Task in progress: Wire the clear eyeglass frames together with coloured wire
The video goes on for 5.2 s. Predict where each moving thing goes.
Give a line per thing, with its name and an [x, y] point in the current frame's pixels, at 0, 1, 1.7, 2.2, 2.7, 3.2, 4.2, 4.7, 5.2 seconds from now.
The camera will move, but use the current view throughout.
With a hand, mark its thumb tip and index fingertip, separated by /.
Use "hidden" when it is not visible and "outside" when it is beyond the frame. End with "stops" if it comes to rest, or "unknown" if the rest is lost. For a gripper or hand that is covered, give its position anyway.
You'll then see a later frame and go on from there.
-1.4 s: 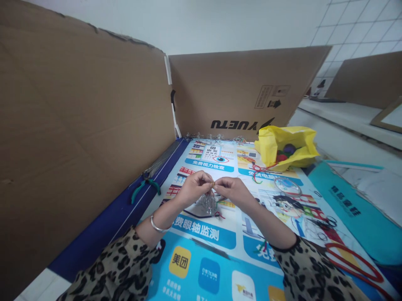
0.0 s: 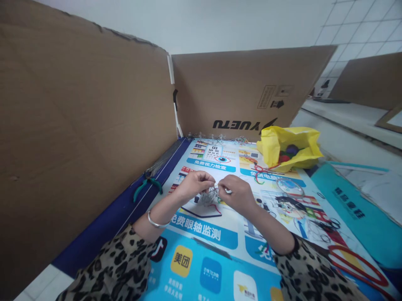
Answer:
clear frame bundle with coloured wire ties: [212, 196] [212, 201] [214, 196] [212, 200] [211, 198] [214, 202] [216, 192] [218, 190] [220, 191]
left hand: [216, 184]/[214, 185] [211, 191]/[214, 194] [214, 189]/[211, 190] [215, 186]/[210, 186] [215, 187]/[209, 185] [215, 186]/[211, 184] [206, 174]/[203, 176] [213, 187]/[218, 180] [213, 186]/[210, 187]
right hand: [222, 186]/[219, 191] [218, 191]/[218, 196] [219, 186]/[214, 183] [219, 188]/[218, 193] [219, 187]/[217, 191] [218, 187]/[212, 189] [230, 184]/[228, 185] [227, 183]/[227, 183] [229, 179]/[229, 180]

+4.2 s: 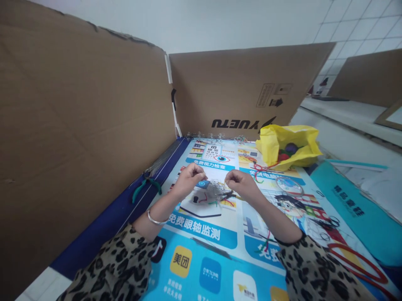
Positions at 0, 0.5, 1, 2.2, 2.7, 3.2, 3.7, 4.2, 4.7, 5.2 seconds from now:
left hand: [205, 174]/[202, 175] [212, 187]/[217, 179] [212, 186]/[210, 186] [203, 180]/[199, 186] [205, 186]/[204, 188] [209, 193]/[209, 189] [209, 193]/[209, 190] [202, 184]/[203, 186] [205, 187]/[205, 188] [208, 191]/[207, 193]
right hand: [229, 183]/[227, 184] [226, 182]/[226, 183] [228, 179]/[228, 179] [215, 191]/[217, 182] [212, 195]/[211, 188] [212, 193]/[213, 188] [214, 194]/[214, 189] [223, 186]/[222, 182] [223, 188]/[222, 181] [224, 191]/[223, 179]

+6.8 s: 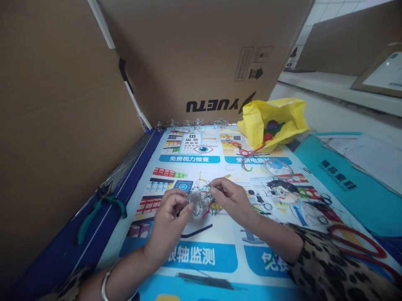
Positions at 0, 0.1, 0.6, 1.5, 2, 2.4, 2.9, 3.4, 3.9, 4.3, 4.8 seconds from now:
left hand: [190, 205]/[187, 208] [190, 204]/[188, 208] [187, 201]/[186, 203] [189, 201]/[186, 184] [191, 201]/[190, 185] [193, 198]/[192, 195] [189, 195]/[188, 192] [194, 202]/[188, 188] [188, 203]/[185, 187] [187, 197]/[182, 188] [184, 194]/[179, 191]

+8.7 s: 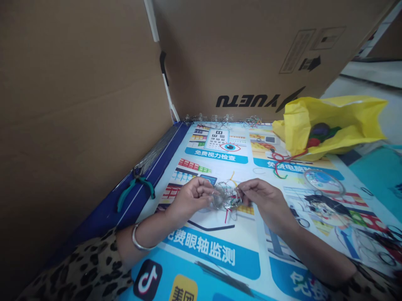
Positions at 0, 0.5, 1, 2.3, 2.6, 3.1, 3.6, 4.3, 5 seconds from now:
clear frame bundle with coloured wire ties: [225, 197] [224, 198] [226, 199] [226, 195] [225, 194] [234, 196] [238, 190] [232, 193] [233, 197]
left hand: [215, 198]/[211, 188] [215, 198]/[210, 189] [212, 199]/[215, 196] [217, 194]/[216, 196] [215, 189]/[215, 192] [217, 190]/[221, 191] [214, 191]/[223, 181] [212, 188]/[212, 189] [214, 191]/[214, 193]
right hand: [244, 189]/[243, 189] [244, 190]/[243, 191] [244, 191]/[243, 192] [244, 191]/[243, 190] [241, 193]/[239, 193] [256, 192]/[254, 192] [262, 188]/[262, 187] [257, 198]/[260, 201] [257, 201]/[262, 206]

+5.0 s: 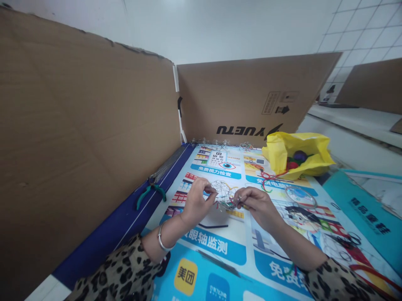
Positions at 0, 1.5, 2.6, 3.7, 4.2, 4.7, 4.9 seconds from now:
clear frame bundle with coloured wire ties: [225, 196] [223, 199] [228, 206] [224, 200] [225, 195] [219, 192] [223, 199]
left hand: [213, 192]/[212, 192] [213, 191]/[208, 187] [218, 202]/[214, 197] [208, 196]/[210, 198] [217, 190]/[215, 195] [214, 188]/[214, 188] [216, 194]/[215, 194]
right hand: [240, 198]/[243, 201] [241, 199]/[243, 199] [239, 201]/[240, 201] [242, 194]/[237, 195] [235, 189]/[226, 186] [228, 192]/[226, 191] [230, 198]/[228, 196]

